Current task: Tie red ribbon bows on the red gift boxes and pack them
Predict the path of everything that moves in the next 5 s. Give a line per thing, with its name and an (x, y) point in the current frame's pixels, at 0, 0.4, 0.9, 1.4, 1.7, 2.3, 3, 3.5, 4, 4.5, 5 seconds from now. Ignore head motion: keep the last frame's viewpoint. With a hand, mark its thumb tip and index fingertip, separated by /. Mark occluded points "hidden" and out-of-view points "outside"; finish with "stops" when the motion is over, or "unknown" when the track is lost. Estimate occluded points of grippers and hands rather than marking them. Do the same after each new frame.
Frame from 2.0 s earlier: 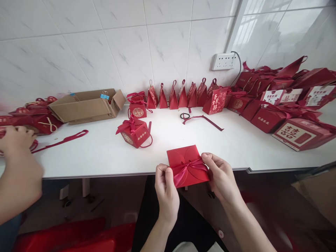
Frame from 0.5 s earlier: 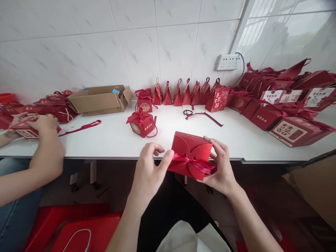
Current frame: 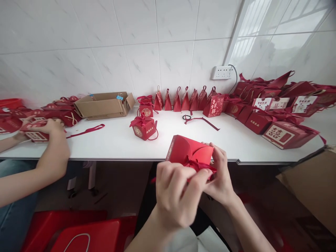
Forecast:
red gift box with ribbon bow: (190, 158) (197, 163) (186, 149) (159, 125) (160, 138) (167, 135) (207, 141) (218, 145) (237, 155) (262, 166) hidden
left hand: (199, 173)/(206, 170) (191, 169)/(190, 171) (168, 150)/(166, 152) (144, 147)/(140, 144) (140, 142)/(137, 138) (153, 158)/(155, 174) (188, 140)/(183, 150) (229, 166)/(238, 164) (257, 188)/(269, 190) (219, 146)/(221, 144) outside
right hand: (192, 175)/(212, 144) (194, 179)/(221, 146) (191, 160)/(202, 133) (162, 133)/(170, 108) (168, 148)/(171, 119) (172, 147)/(181, 115) (208, 158)/(229, 119) (217, 166)/(241, 128) (230, 177)/(269, 139) (259, 186)/(314, 152) unknown

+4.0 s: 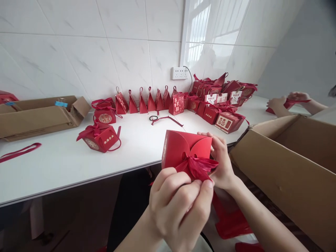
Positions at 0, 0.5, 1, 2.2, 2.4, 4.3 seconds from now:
red gift box with ribbon bow: (187, 154) (210, 158) outside (282, 174) hidden hidden
left hand: (203, 184)/(210, 184) (176, 146)/(177, 144) (294, 157)/(306, 140) (295, 159)/(288, 153) (300, 164)/(292, 158) (80, 143)/(73, 143)
right hand: (188, 175)/(209, 134) (211, 176)/(237, 138) outside (285, 178)/(297, 172) unknown

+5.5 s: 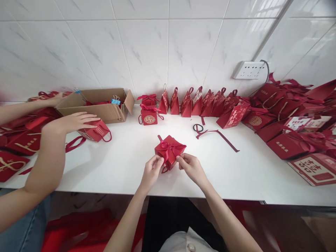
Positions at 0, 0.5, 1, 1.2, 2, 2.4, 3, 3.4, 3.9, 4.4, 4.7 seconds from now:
red gift box with gold emblem, ribbon and cord handle: (170, 152) (175, 156) (175, 158) (175, 159) (176, 161) (177, 160) (178, 160) (178, 160) (180, 161) (183, 163) (185, 163)
left hand: (162, 158)/(162, 165) (123, 144)/(120, 149) (118, 133)/(116, 137) (138, 143)/(133, 142) (171, 156)/(173, 156) (173, 154)/(173, 156) (171, 153)/(175, 157) (171, 154)/(174, 156) (175, 153)/(176, 154) (178, 156)/(180, 156) (184, 156)/(183, 156)
right hand: (177, 154)/(178, 165) (229, 140)/(234, 149) (236, 136)/(240, 147) (215, 142)/(213, 141) (179, 153)/(178, 155) (182, 154)/(180, 156) (182, 154)/(181, 157) (180, 153)/(179, 157) (181, 152)/(180, 155) (183, 157)/(185, 158) (188, 154)/(200, 153)

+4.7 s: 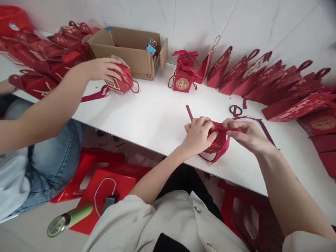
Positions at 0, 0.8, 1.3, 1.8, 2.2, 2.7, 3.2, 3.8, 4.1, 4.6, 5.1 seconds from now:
red gift box with gold emblem, ribbon and cord handle: (215, 139) (239, 137) (254, 117) (251, 112) (245, 116) (239, 115) (235, 117) (232, 120) (237, 118) (216, 126) (207, 128)
left hand: (215, 132)/(213, 132) (246, 99)/(245, 91) (275, 55)/(253, 74) (276, 60)/(259, 78) (273, 70)/(247, 97) (272, 60)/(249, 85) (265, 67)/(259, 76) (245, 76)/(255, 81) (249, 78)/(265, 80) (185, 104)/(185, 106) (192, 116)/(189, 120)
right hand: (227, 129)/(241, 134) (287, 97)/(283, 83) (282, 72)/(266, 86) (291, 64)/(281, 79) (260, 73)/(273, 75) (297, 55)/(285, 71) (255, 89)/(246, 90) (253, 70)/(233, 81) (259, 66)/(245, 71) (275, 115)/(268, 119) (239, 126)/(232, 126)

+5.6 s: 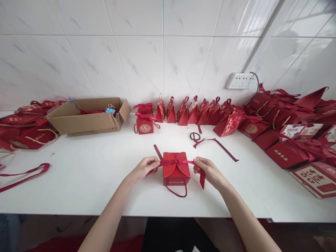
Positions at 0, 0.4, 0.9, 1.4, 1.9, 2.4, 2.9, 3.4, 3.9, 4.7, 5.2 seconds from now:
red gift box with gold emblem, ribbon and cord handle: (176, 169) (176, 169) (176, 169) (176, 170) (178, 171) (177, 172) (178, 174) stops
left hand: (161, 162)/(155, 168) (156, 163)/(149, 170) (158, 170)/(154, 175) (165, 164)/(157, 169) (169, 163)/(163, 169) (164, 165)/(162, 169) (175, 154)/(180, 159) (174, 157)/(175, 158) (178, 161)/(177, 167) (176, 160)/(176, 172) (174, 163)/(175, 173)
right hand: (193, 158)/(198, 168) (201, 159)/(209, 170) (197, 163)/(199, 170) (189, 161)/(194, 169) (186, 163)/(185, 168) (178, 159)/(176, 159) (178, 160)/(174, 164) (178, 160)/(175, 162) (179, 159)/(178, 161) (184, 166)/(184, 167) (189, 165)/(186, 169)

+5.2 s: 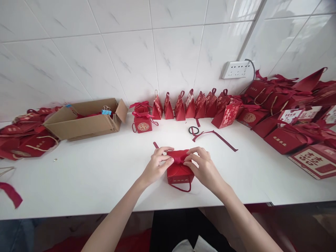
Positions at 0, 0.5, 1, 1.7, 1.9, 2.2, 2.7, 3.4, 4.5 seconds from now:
red gift box with gold emblem, ribbon and cord handle: (180, 168) (180, 168) (181, 168) (180, 168) (181, 168) (181, 168) (181, 168) (183, 175) (183, 177)
left hand: (173, 159)/(175, 168) (169, 165)/(166, 170) (171, 161)/(167, 170) (168, 160)/(164, 170) (169, 161)/(165, 170) (168, 161)/(164, 170) (168, 162)/(165, 171) (170, 164)/(168, 173) (168, 168)/(168, 180)
right hand: (188, 159)/(185, 163) (197, 159)/(195, 165) (191, 159)/(200, 174) (192, 158)/(197, 168) (194, 159)/(198, 168) (195, 160)/(198, 168) (195, 160)/(198, 169) (196, 164)/(191, 168) (199, 168)/(198, 174)

